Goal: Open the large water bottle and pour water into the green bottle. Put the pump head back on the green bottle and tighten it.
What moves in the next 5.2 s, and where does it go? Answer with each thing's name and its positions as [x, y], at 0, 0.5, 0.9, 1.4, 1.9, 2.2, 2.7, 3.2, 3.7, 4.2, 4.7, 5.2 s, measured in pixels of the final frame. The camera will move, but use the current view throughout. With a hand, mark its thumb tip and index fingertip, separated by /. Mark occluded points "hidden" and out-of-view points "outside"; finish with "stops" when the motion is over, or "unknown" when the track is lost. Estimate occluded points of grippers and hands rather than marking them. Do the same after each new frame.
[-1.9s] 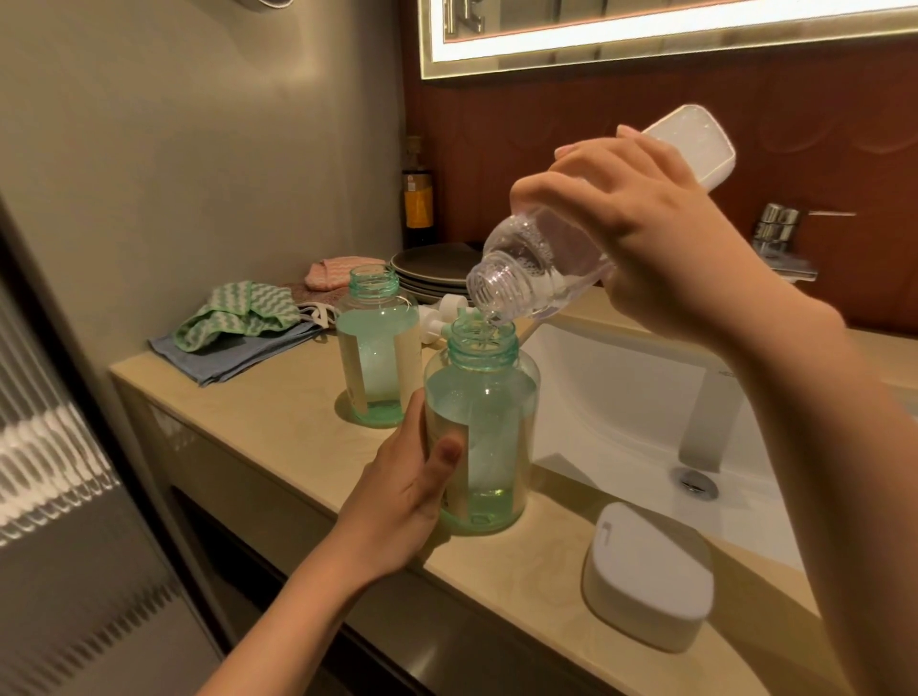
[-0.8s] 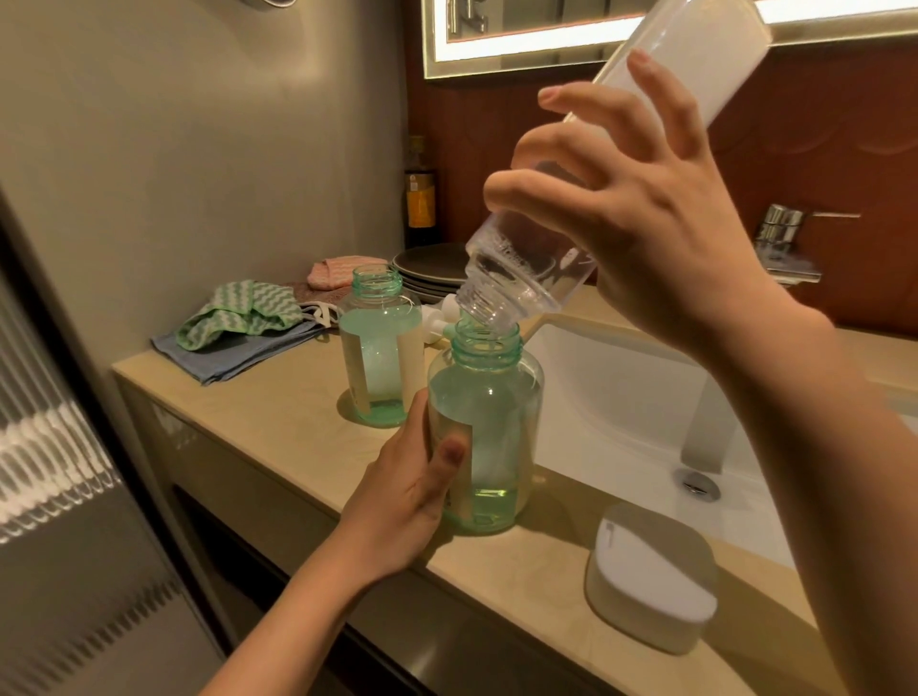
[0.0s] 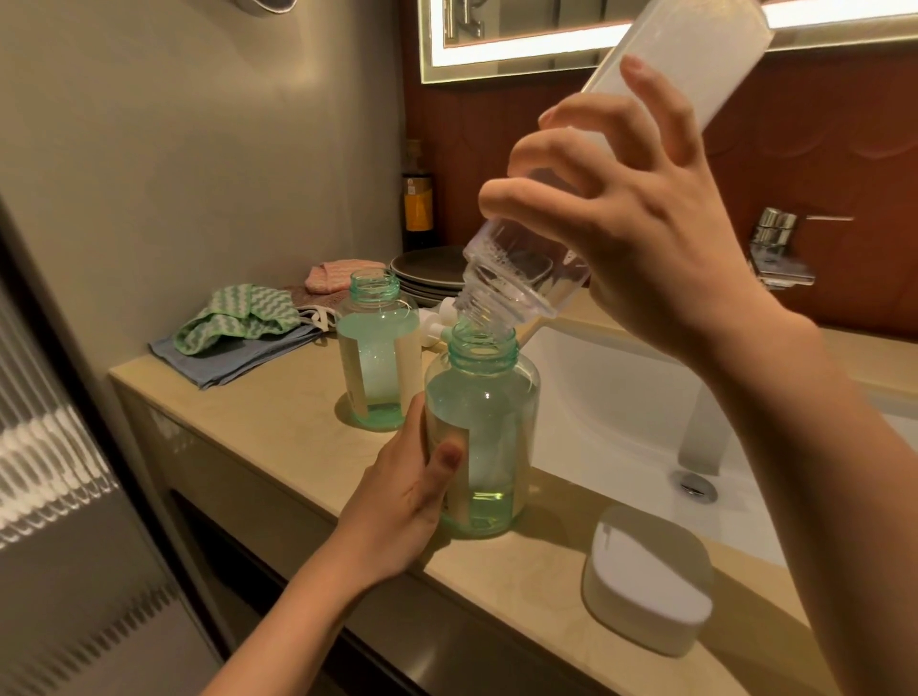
clear water bottle: [610, 162] [605, 165] [601, 236] [621, 306] [678, 332] [637, 329] [520, 428] [517, 432] [524, 421] [526, 431] stops
white bottle cap: [647, 578] [647, 578] [647, 578] [647, 578] [647, 578] [647, 578] [647, 578] [647, 578] [685, 320] [538, 250] [507, 263] [518, 260]
green bottle: [482, 432] [482, 432] [477, 433] [478, 432] [429, 387] [411, 369] [396, 381] stops
left hand: [460, 429]/[476, 384] [461, 429]/[478, 383] [458, 423]/[467, 373] [509, 511]/[461, 375] [464, 458]/[401, 381] [443, 439]/[389, 390] [397, 479]/[437, 498] [582, 530]/[485, 336] [589, 548]/[528, 430] [568, 545]/[530, 422] [564, 536]/[519, 423] [601, 544]/[526, 427]
right hand: [548, 209]/[495, 179] [549, 192]/[491, 181] [608, 257]/[527, 190] [591, 379]/[609, 249] [588, 356]/[710, 235] [560, 330]/[675, 225] [448, 454]/[534, 322] [558, 496]/[586, 386] [694, 279]/[643, 273] [513, 215]/[456, 187] [426, 214]/[445, 192] [419, 198]/[427, 190]

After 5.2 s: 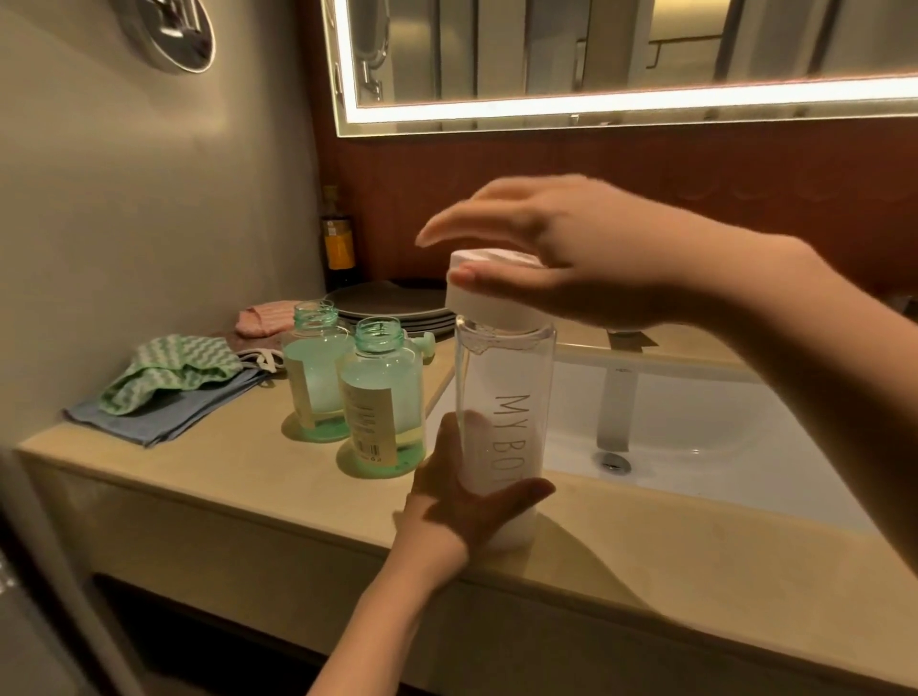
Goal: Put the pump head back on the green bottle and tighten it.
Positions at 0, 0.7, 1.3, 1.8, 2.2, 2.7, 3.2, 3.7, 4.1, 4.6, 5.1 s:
white bottle cap: [495, 291] [472, 273] [503, 291] [505, 292] [492, 287] [472, 293] [492, 293] [499, 292] [499, 317] [502, 297] [486, 293]
left hand: [572, 490]/[497, 421] [542, 488]/[493, 414] [544, 483]/[500, 415] [544, 489]/[497, 420] [552, 477]/[491, 406] [570, 491]/[499, 410] [540, 489]/[494, 415] [546, 490]/[499, 423] [573, 486]/[489, 410] [552, 496]/[503, 425] [557, 496]/[491, 415]
right hand: [434, 254]/[416, 244] [411, 278]/[470, 286] [485, 301]/[431, 249] [457, 253]/[418, 246] [445, 260]/[447, 237] [445, 302]/[471, 269] [439, 265]/[427, 266] [465, 247]/[567, 276] [408, 253]/[485, 302] [467, 298]/[538, 303] [411, 307]/[465, 274]

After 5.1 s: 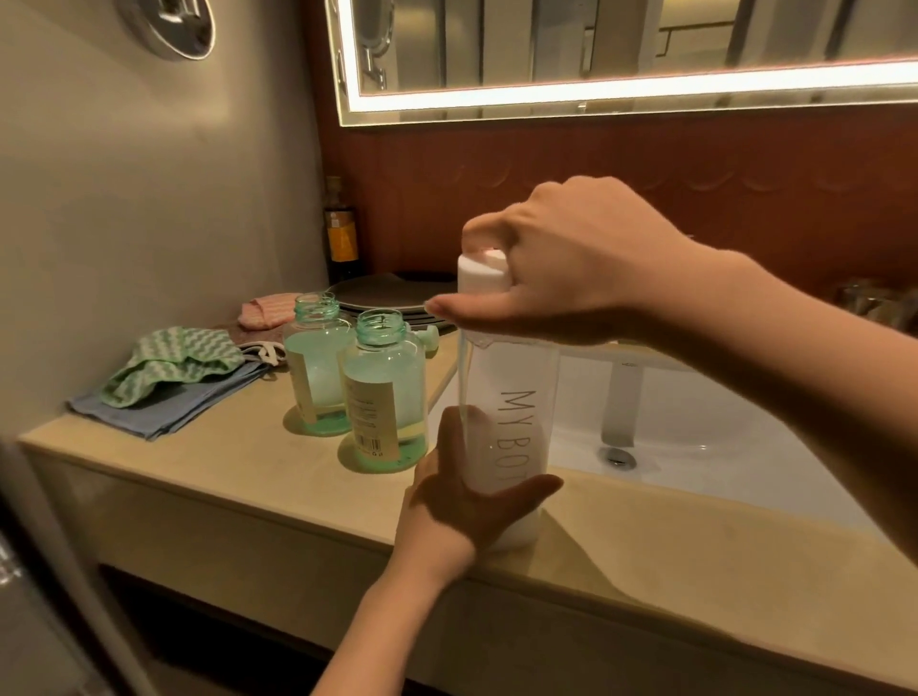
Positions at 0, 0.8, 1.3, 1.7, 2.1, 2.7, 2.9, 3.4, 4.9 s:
clear water bottle: [506, 419] [356, 449] [219, 367] [242, 353] stops
white bottle cap: [491, 284] [334, 300] [191, 267] [220, 256] [210, 252] stops
green bottle: [384, 393] [384, 393] [384, 393] [384, 393] [384, 393] [385, 381] [385, 378] [387, 384] [426, 406]
green and white pump head: [426, 339] [426, 339] [426, 339] [426, 339] [426, 339] [426, 339] [424, 332] [421, 318] [427, 196]
left hand: [562, 494]/[495, 411] [396, 503]/[352, 446] [272, 399]/[218, 391] [305, 387]/[215, 384] [383, 390]/[293, 337] [436, 413]/[338, 351] [435, 414]/[340, 352] [435, 413]/[343, 356] [458, 448]/[399, 387]
right hand: [411, 298]/[469, 265] [426, 133]/[445, 286] [434, 209]/[420, 310] [437, 248]/[426, 333] [445, 338]/[444, 385] [410, 369]/[430, 339] [410, 360]/[419, 341] [409, 319]/[417, 313] [422, 94]/[401, 86]

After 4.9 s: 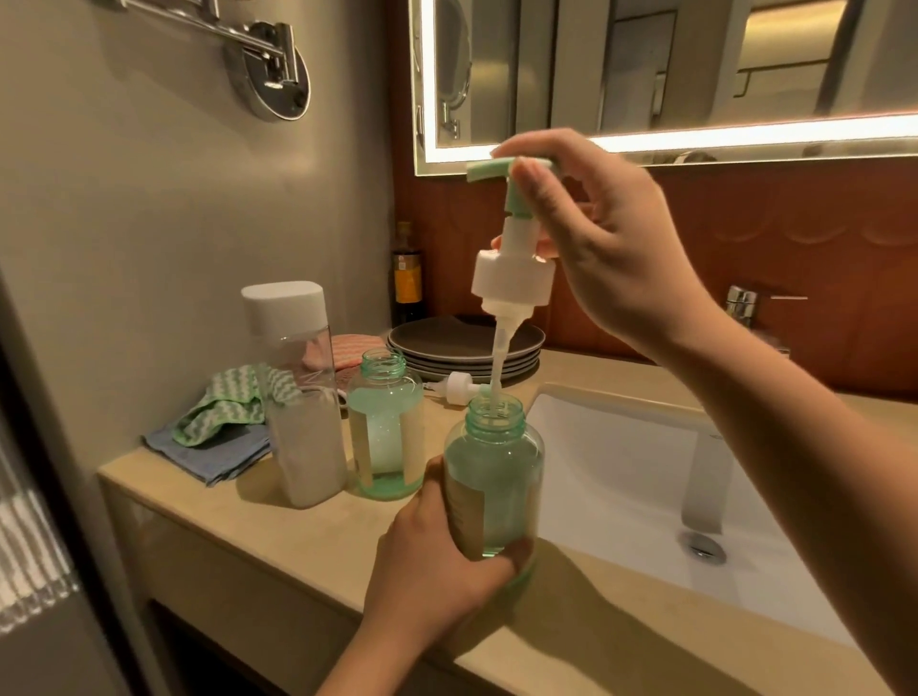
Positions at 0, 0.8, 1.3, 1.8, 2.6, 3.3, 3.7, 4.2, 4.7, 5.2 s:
green and white pump head: [514, 265] [498, 359] [505, 384] stops
left hand: [530, 547]/[462, 457] [528, 549]/[473, 473] [532, 546]/[476, 473] [535, 549]/[485, 465] [534, 551]/[482, 466] [535, 550]/[486, 463] [533, 552]/[481, 466] [534, 549]/[481, 462] [536, 549]/[482, 464] [537, 550]/[488, 460]
right hand: [520, 162]/[495, 152] [485, 343]/[473, 282] [512, 377]/[478, 345] [505, 422]/[462, 386] [491, 419]/[474, 370] [485, 437]/[494, 378] [497, 412]/[461, 377] [494, 406]/[466, 370] [440, 420]/[493, 380] [491, 419]/[464, 381]

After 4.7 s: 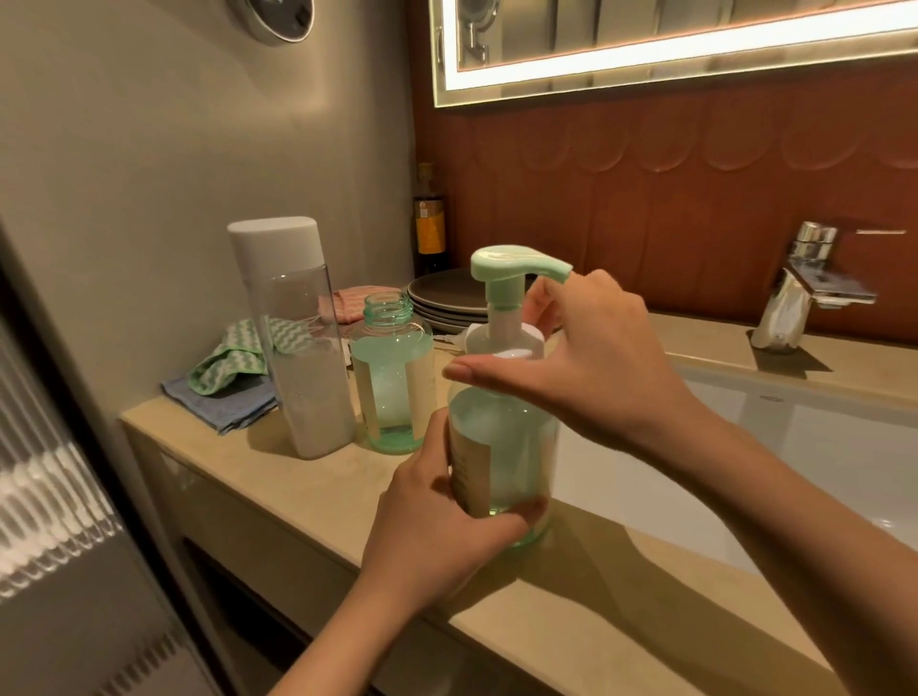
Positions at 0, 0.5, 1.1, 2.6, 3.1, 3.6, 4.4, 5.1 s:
right hand: [433, 365]/[504, 324] [495, 365]/[466, 321] [517, 278]/[530, 312] [464, 355]/[473, 330] [462, 329]/[433, 301] [451, 357]/[472, 330] [473, 350]/[459, 338] [478, 358]/[454, 331]

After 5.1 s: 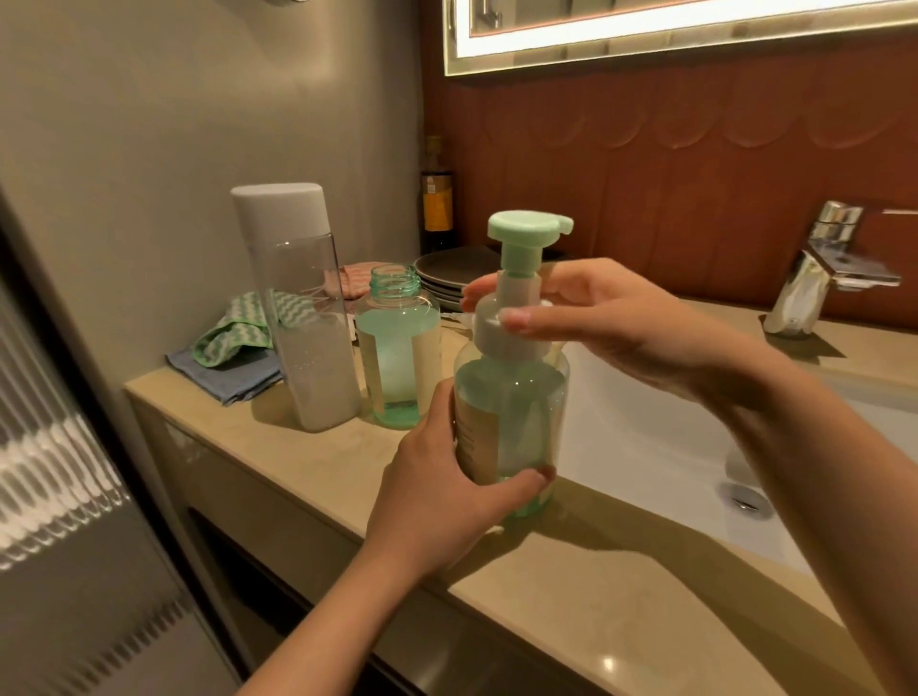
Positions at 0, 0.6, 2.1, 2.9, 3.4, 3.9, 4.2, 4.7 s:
right hand: [488, 329]/[464, 301] [494, 306]/[454, 267] [458, 299]/[574, 329] [450, 318]/[460, 327] [495, 323]/[473, 288] [438, 312]/[525, 294] [473, 297]/[446, 284] [454, 286]/[462, 304]

